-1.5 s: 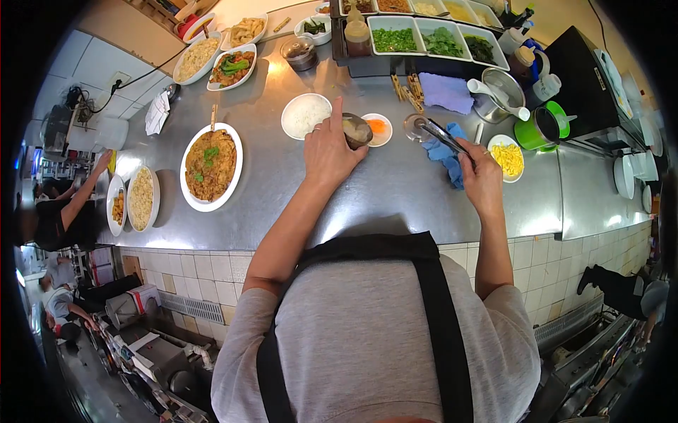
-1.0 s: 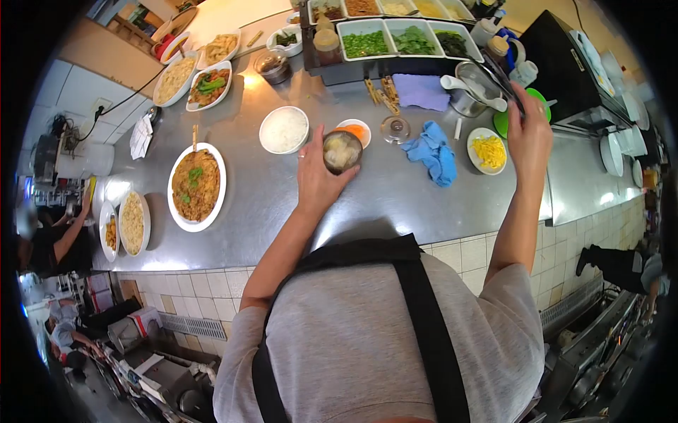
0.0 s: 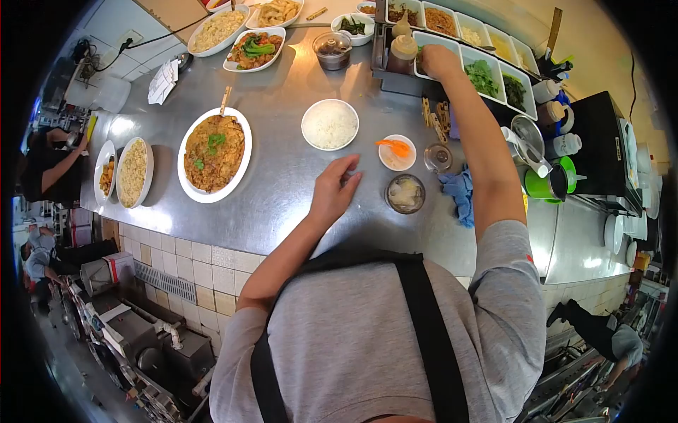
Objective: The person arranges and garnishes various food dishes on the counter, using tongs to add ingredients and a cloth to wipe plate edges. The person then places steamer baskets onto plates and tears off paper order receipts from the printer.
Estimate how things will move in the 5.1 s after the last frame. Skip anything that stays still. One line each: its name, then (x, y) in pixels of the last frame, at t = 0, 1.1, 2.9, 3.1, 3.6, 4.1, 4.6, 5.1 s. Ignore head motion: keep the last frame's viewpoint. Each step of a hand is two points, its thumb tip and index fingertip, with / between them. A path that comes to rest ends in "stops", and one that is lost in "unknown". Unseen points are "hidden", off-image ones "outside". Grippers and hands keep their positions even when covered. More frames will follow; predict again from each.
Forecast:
small glass jar with pale contents: (405, 194) (405, 194) (405, 194) (405, 194) (405, 194) (407, 193) (400, 183) (382, 98)
small glass lid with knob: (438, 159) (438, 159) (438, 159) (438, 159) (438, 159) (414, 177) (401, 173) (386, 95)
small white dish of orange sauce: (397, 152) (399, 154) (349, 4) stops
left hand: (359, 176)/(355, 156) (381, 165)/(377, 144) (348, 12)/outside (351, 18)/(358, 5) (380, 167)/(405, 119) (417, 216)/(395, 168) (415, 200)/(393, 155) (407, 162)/(380, 132)
right hand: (424, 59)/(426, 57) (411, 146)/(409, 142) (452, 182)/(455, 169) (452, 182)/(455, 169) (450, 178)/(458, 164) (427, 189)/(430, 175) (413, 191)/(413, 176) (504, 253)/(507, 255)

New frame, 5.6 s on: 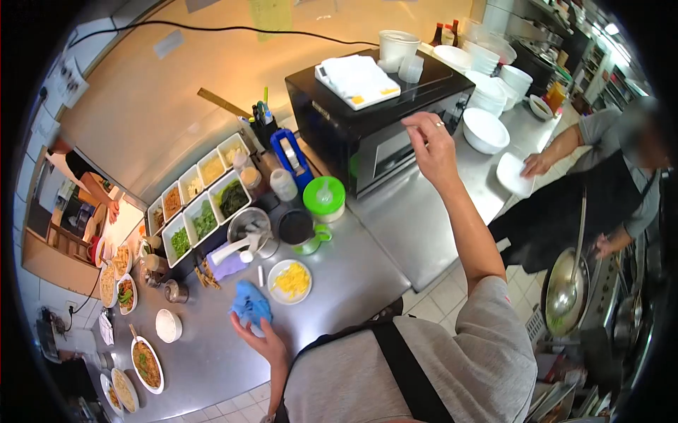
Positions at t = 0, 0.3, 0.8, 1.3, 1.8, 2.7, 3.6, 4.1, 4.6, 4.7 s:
white paper takeout container: hidden hidden (439, 45) (430, 49) (423, 52) (381, 31) (111, 327) (121, 233) (120, 273) (121, 282)
left hand: (264, 319)/(234, 313) (319, 320)/(291, 312) (321, 312)/(294, 309) (292, 345)/(294, 358) (291, 348)/(305, 356) (313, 342)/(307, 349) outside outside outside outside
right hand: (413, 127)/(410, 124) (431, 61)/(428, 56) (453, 44)/(450, 44) (437, 49)/(435, 50) (425, 48)/(424, 49) (431, 38)/(425, 31) (127, 327)/(124, 327) (123, 234)/(123, 233) (100, 283)/(98, 279) (106, 336)/(106, 332)

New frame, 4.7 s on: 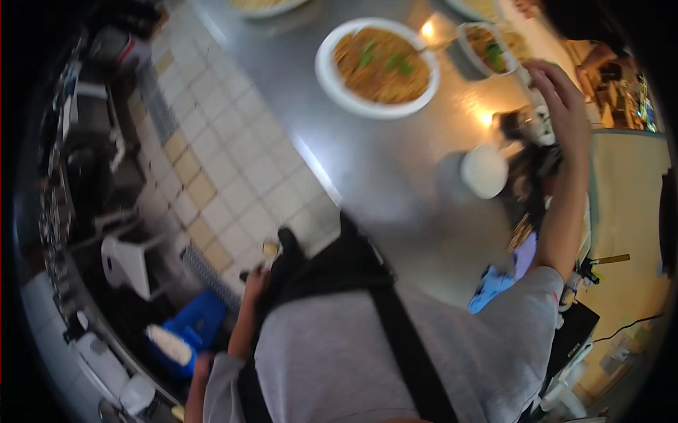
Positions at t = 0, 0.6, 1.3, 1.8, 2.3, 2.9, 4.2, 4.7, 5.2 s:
white paper takeout container: (533, 5) outside stops
clear round plastic lid: hidden hidden hidden hidden (355, 201) (252, 201) (519, 24) hidden hidden
left hand: (268, 270)/(265, 265) (238, 254)/(238, 248) (249, 270)/(250, 266) (263, 271)/(263, 268) (279, 252)/(284, 249) (237, 222)/(244, 199) (299, 74)/(296, 51) (298, 76)/(296, 52) (333, 55)/(339, 37)
right hand: (532, 77)/(528, 71) (346, 195)/(348, 192) (410, 188)/(413, 187) (400, 188)/(405, 187) (362, 216)/(358, 207) (287, 200)/(284, 177) (532, 25)/(529, 28) (543, 43)/(537, 37) (415, 227)/(428, 217)

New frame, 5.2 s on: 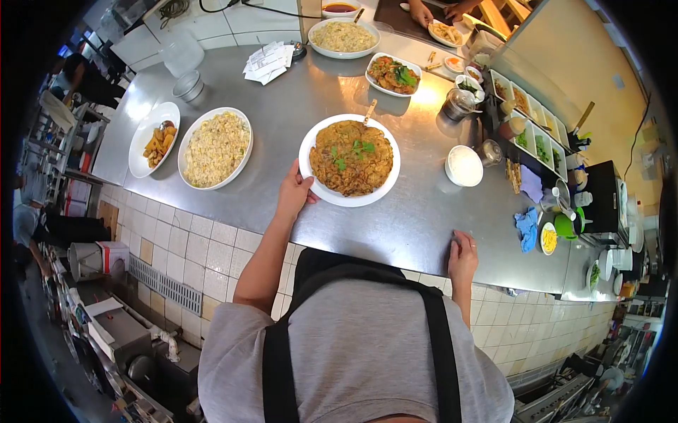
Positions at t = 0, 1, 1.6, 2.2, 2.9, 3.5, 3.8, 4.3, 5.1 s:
round white plate of omelette with cilantro: (350, 160) (379, 172) (387, 176) (391, 178) (392, 178) (392, 174) (392, 174) (392, 174) (387, 132)
bowl of white rice: (464, 166) (464, 166) (464, 166) (456, 161) (526, 216) (534, 214) stops
square white dish for stir-fried greens: (594, 275) (594, 275) (594, 275) (594, 275) (594, 275) (594, 275) (595, 277) (590, 278) (531, 268)
left hand: (312, 178)/(302, 159) (331, 176)/(329, 163) (347, 203)/(335, 185) (351, 204)/(343, 186) (350, 197)/(341, 179) (348, 238)/(336, 229) (371, 254)/(361, 246) (383, 243)/(373, 236) (363, 165)/(356, 154)
right hand: (453, 243)/(456, 231) (484, 203)/(484, 196) (485, 205)/(486, 198) (451, 175)/(473, 146) (532, 224)/(551, 216) (589, 281)/(580, 278) (592, 280)/(586, 276) (586, 282)/(582, 278) (535, 293)/(535, 277)

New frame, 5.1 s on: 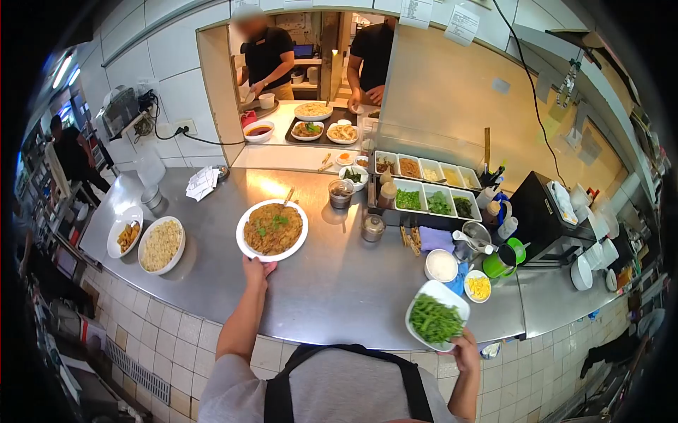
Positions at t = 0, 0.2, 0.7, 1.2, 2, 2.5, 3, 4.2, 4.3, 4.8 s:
metal tongs: hidden hidden hidden hidden hidden (478, 243) (389, 246) (380, 264) (374, 265) (364, 256)
round white plate of omelette with cilantro: (272, 229) (272, 206) (274, 160) stops
square white dish for stir-fried greens: (436, 316) (390, 315) (362, 289) (344, 268) (354, 271) stops
left hand: (256, 257)/(253, 250) (260, 227)/(255, 221) (284, 202)/(285, 199) (316, 268)/(321, 263) (321, 289)/(321, 282) stops
right hand: (454, 340)/(452, 324) (410, 336)/(409, 320) (385, 301)/(383, 289) (399, 249)/(395, 246) (462, 219)/(464, 218) (486, 238)/(488, 235) (423, 244)/(407, 236) (397, 263)/(392, 259) (392, 265)/(385, 261) (384, 259)/(376, 253)

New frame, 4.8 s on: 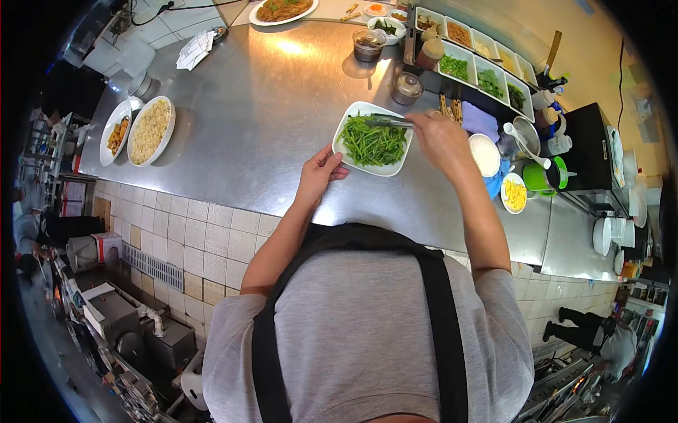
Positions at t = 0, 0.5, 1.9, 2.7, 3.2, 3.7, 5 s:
metal tongs: (394, 122) (409, 147) (531, 147) hidden hidden hidden hidden
square white dish for stir-fried greens: (373, 139) (373, 139) (361, 147) (334, 172) (333, 171) (332, 172) (343, 174)
blue cloth: (496, 181) (496, 181) (496, 181) (400, 179) (386, 175) (373, 157) (391, 169)
left hand: (340, 155)/(339, 144) (339, 154)/(340, 145) (325, 155)/(326, 147) (305, 142)/(309, 140) (309, 140)/(313, 137) (305, 143)/(310, 138) (306, 166)/(308, 152)
right hand: (422, 130)/(411, 120) (430, 151)/(423, 144) (537, 152)/(542, 151) (384, 146)/(383, 145) (336, 138)/(337, 131) (332, 120)/(333, 115) (370, 139)/(375, 136)

